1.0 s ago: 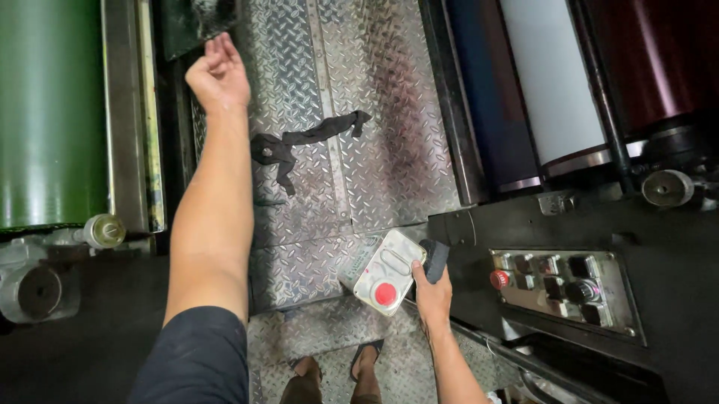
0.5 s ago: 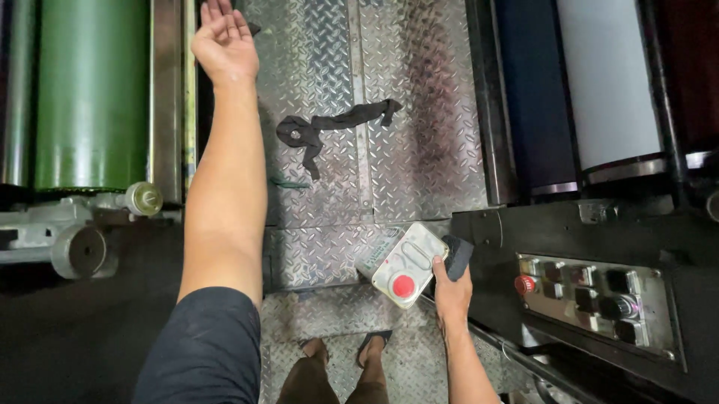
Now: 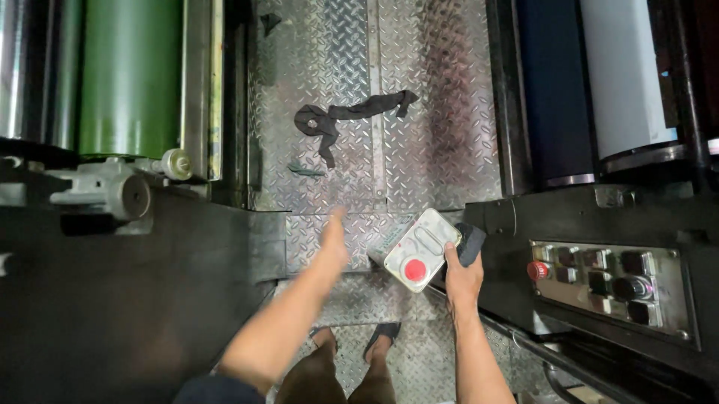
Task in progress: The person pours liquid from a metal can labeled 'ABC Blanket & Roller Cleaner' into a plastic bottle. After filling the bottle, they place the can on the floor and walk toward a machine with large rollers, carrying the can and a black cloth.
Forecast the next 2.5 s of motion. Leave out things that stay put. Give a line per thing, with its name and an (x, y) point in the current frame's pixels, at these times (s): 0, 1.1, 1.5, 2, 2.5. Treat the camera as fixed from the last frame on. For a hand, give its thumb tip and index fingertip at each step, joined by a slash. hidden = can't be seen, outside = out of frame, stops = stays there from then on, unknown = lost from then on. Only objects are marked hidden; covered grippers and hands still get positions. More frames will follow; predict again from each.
metal can of ABC Blanket & Roller Cleaner: (416, 250) (431, 324) (471, 368) (461, 366) (476, 388)
folded black cloth: (470, 244) (454, 362) (447, 363) (446, 355) (445, 362)
left hand: (338, 209)/(344, 210) (444, 373)/(362, 323) outside/(382, 355) outside/(376, 351) outside/(386, 373)
right hand: (449, 245)/(458, 238) (482, 332)/(445, 316) (474, 333)/(442, 322) (472, 327)/(448, 319) (464, 329)/(443, 327)

